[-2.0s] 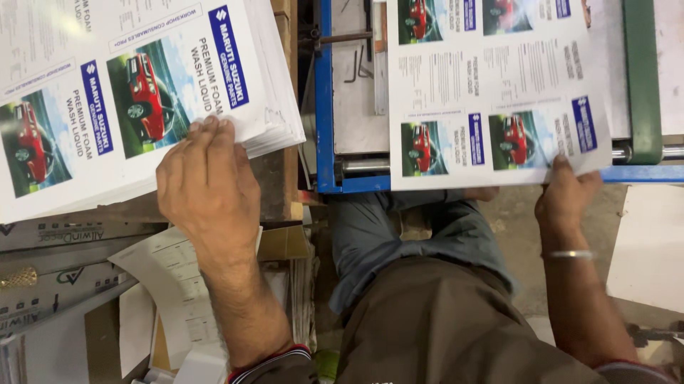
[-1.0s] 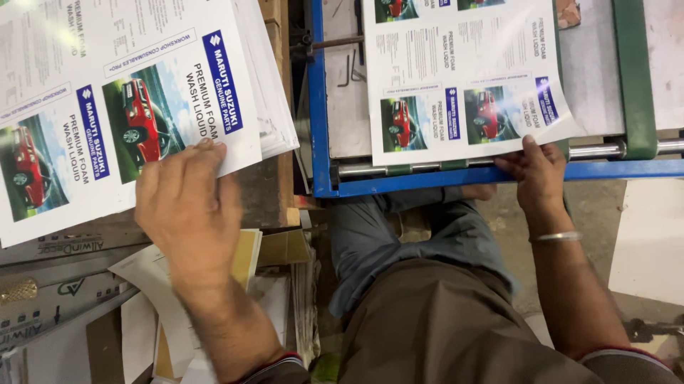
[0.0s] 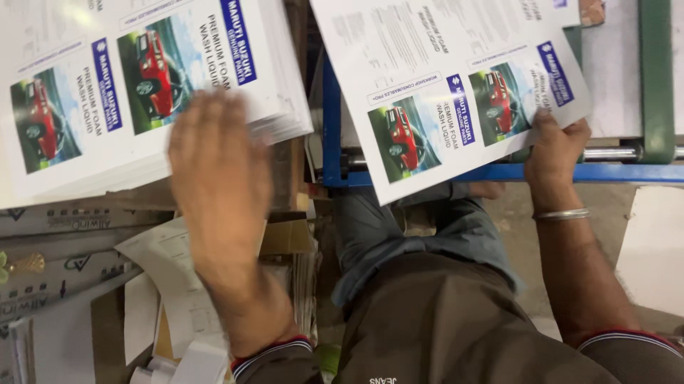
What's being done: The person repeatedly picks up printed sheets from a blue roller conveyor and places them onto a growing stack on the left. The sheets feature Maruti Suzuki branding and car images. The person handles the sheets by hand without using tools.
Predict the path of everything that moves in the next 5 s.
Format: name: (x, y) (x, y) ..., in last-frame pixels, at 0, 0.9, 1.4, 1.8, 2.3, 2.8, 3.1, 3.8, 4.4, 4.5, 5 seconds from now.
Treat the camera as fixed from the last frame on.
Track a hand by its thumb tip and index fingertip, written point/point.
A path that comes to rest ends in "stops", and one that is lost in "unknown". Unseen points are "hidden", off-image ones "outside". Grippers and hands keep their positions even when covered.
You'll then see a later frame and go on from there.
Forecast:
printed car label sheet: (444, 59) (493, 93) (495, 74) (519, 57) (519, 57) hidden hidden hidden hidden hidden hidden
printed car label sheet: (118, 59) (142, 41) (124, 41) (124, 30) (296, 92) (489, 69) (511, 76) (483, 68) (473, 48) (473, 48) hidden
printed car label sheet: hidden hidden hidden hidden (134, 110) (134, 110) (134, 110) (142, 62) (108, 49) (105, 62) (361, 74)
left hand: (269, 129)/(243, 92) (237, 128)/(234, 113) (238, 128)/(228, 117) (195, 127)/(191, 123) (434, 221)/(430, 185) outside/(526, 379) outside/(429, 365) (207, 148)/(218, 130) (127, 129)/(127, 144) (152, 121)/(160, 142) (426, 247)/(407, 204)
right hand: (539, 109)/(541, 98) (552, 186)/(565, 171) (545, 144)/(541, 138) (519, 161)/(510, 150) (447, 116)/(447, 90) (576, 131)/(589, 109) (582, 162)/(598, 142) (551, 146)/(563, 128) (502, 120)/(499, 112) (477, 119)/(471, 101) (502, 102)/(505, 87)

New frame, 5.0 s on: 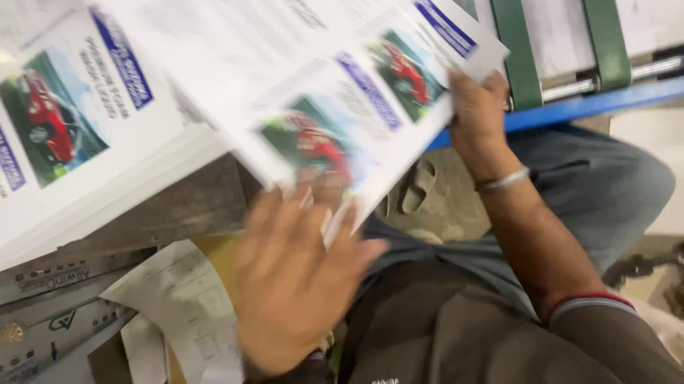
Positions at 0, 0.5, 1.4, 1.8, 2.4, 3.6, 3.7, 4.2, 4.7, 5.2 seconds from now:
printed car label sheet: (305, 69) (458, 47) (431, 25) (410, 7) (410, 7) hidden hidden hidden hidden hidden
printed car label sheet: (69, 91) (67, 97) (44, 93) outside (352, 46) (429, 40) (428, 31) (401, 6) (401, 6) hidden
printed car label sheet: hidden hidden hidden (103, 78) (103, 78) (38, 96) (29, 97) (72, 140) (336, 67) (453, 26)
printed car label sheet: hidden hidden hidden hidden hidden hidden hidden outside outside (22, 113)
left hand: (383, 239)/(352, 200) (161, 171)/(153, 146) (163, 169)/(155, 157) (70, 168)/(52, 174) (282, 179)/(216, 134) (154, 163)/(147, 162) (156, 162)/(146, 161) (214, 171)/(212, 155) (261, 178)/(202, 140) (162, 150)/(150, 136)
right hand: (453, 70)/(453, 53) (535, 109)/(547, 93) (516, 82)/(514, 72) (464, 95)/(457, 81) (467, 66)/(467, 47) (508, 114)/(512, 100) (502, 105)/(503, 96) (409, 143)/(387, 116) (459, 62)/(455, 40) (535, 89)/(540, 68)

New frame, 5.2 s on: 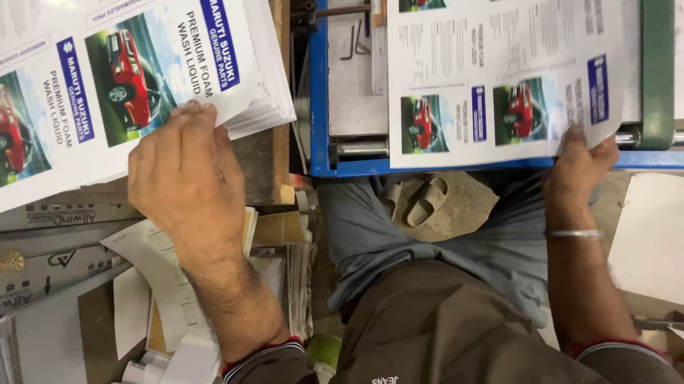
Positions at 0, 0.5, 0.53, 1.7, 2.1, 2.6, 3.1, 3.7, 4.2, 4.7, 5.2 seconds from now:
printed car label sheet: (502, 53) (478, 95) (478, 92) (522, 26) hidden hidden hidden hidden hidden hidden hidden
printed car label sheet: (102, 64) (121, 45) (120, 44) (255, 84) (414, 65) (488, 72) (481, 82) (472, 35) (472, 35) hidden hidden
printed car label sheet: hidden hidden hidden (29, 104) (29, 104) (122, 45) (121, 46) (75, 69) (277, 80) (465, 47) (498, 81)
printed car label sheet: hidden hidden hidden hidden hidden hidden hidden (208, 63) (208, 63) (91, 67) (117, 43)
left hand: (216, 124)/(210, 108) (200, 126)/(204, 107) (200, 126)/(204, 109) (418, 171)/(417, 138) (261, 138)/(219, 94) (198, 126)/(207, 105) (199, 144)/(206, 123) (146, 117)/(132, 116) (432, 195)/(417, 144) (201, 112)/(194, 92) (196, 124)/(204, 108)
right hand: (571, 131)/(580, 111) (550, 187)/(557, 172) (549, 184)/(556, 169) (429, 150)/(419, 107) (528, 102)/(532, 81) (564, 157)/(578, 139) (552, 171)/(560, 155) (509, 147)/(498, 139) (444, 111)/(433, 79) (554, 100)/(560, 86) (567, 174)/(581, 160)

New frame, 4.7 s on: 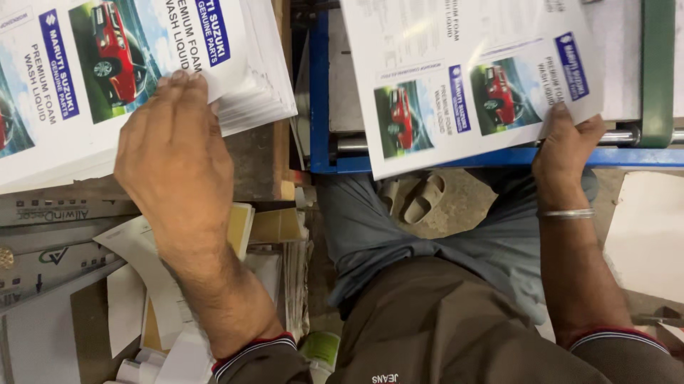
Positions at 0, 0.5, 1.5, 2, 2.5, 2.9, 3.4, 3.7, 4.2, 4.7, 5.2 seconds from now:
printed car label sheet: (470, 48) (502, 83) (481, 36) (481, 36) hidden hidden hidden hidden hidden hidden hidden
printed car label sheet: (96, 59) (124, 34) (72, 42) (298, 75) (490, 44) (494, 94) (486, 72) (484, 44) (540, 24) (540, 24) hidden
printed car label sheet: hidden hidden (181, 45) (181, 45) (116, 35) (130, 23) (135, 26) (127, 40) (262, 70) (419, 62) (490, 71)
printed car label sheet: hidden hidden hidden hidden hidden hidden hidden hidden (32, 78) (32, 78) (99, 12)
left hand: (205, 107)/(199, 86) (200, 119)/(209, 103) (113, 105)/(115, 110) (423, 207)/(408, 157) (206, 111)/(205, 91) (203, 117)/(201, 86) (200, 120)/(205, 102) (209, 127)/(208, 111) (398, 142)/(393, 117) (257, 124)/(222, 87) (204, 105)/(200, 93)
right hand: (558, 104)/(564, 90) (569, 178)/(583, 164) (501, 150)/(489, 141) (459, 111)/(461, 76) (568, 115)/(589, 108) (565, 185)/(581, 168) (549, 162)/(556, 148) (559, 130)/(549, 125) (459, 158)/(438, 104) (524, 101)/(532, 84) (561, 162)/(576, 146)

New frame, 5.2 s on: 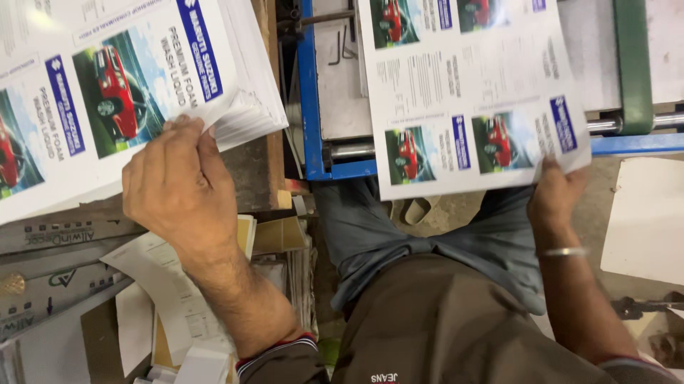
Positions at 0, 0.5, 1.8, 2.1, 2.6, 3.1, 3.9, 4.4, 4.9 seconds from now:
printed car label sheet: (470, 75) (456, 84) (440, 19) (440, 19) hidden hidden hidden hidden hidden
printed car label sheet: (96, 69) (88, 45) (82, 146) (153, 115) (344, 30) (402, 8) outside outside hidden
printed car label sheet: hidden hidden (209, 112) (209, 112) (209, 112) (23, 28) (10, 35) (171, 39) (403, 27)
left hand: (200, 139)/(195, 130) (197, 146)/(190, 131) (160, 153)/(146, 139) (278, 145)/(270, 125) (275, 221)/(247, 191) (142, 171)/(146, 148) (158, 184)/(149, 163) (364, 160)/(355, 118) (165, 147)/(141, 117)
right hand: (547, 154)/(560, 137) (525, 174)/(524, 162) (511, 127)/(501, 121) (410, 156)/(371, 108) (483, 93)/(486, 76) (539, 138)/(542, 126) (507, 93)/(506, 90) (372, 140)/(359, 102) (510, 81)/(512, 68)

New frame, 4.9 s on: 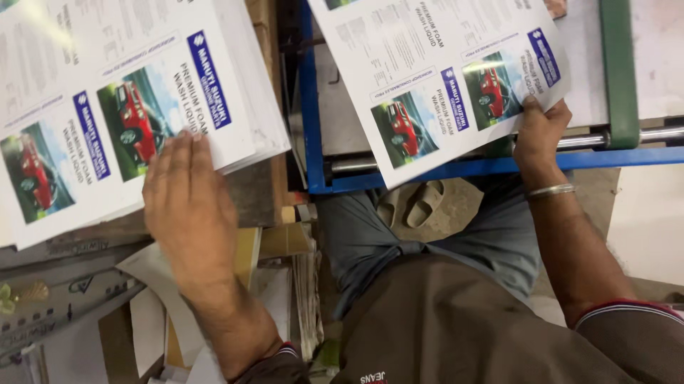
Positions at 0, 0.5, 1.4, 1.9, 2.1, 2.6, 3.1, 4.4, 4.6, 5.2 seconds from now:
printed car label sheet: (433, 53) (459, 74) (392, 27) (392, 27) (392, 27) hidden hidden hidden hidden hidden
printed car label sheet: (107, 75) (115, 75) (101, 120) (79, 136) (74, 136) (240, 96) (460, 29) (497, 2) (497, 2) hidden
printed car label sheet: hidden hidden hidden (198, 126) (198, 126) (198, 126) (198, 126) (278, 74) (383, 47) (466, 74)
left hand: (220, 166)/(202, 139) (200, 180)/(202, 154) (212, 195)/(204, 170) (169, 153)/(175, 144) (128, 152)/(143, 159) (380, 169)/(363, 127) (217, 179)/(199, 147) (404, 191)/(392, 154) (361, 202)/(337, 164) (222, 156)/(217, 133)
right hand: (528, 97)/(530, 85) (529, 162)/(537, 148) (513, 126)/(505, 121) (417, 119)/(402, 106) (408, 109)/(391, 101) (386, 87)/(378, 56) (539, 85)/(546, 71) (405, 134)/(401, 111) (482, 97)/(486, 76) (536, 154)/(543, 141)

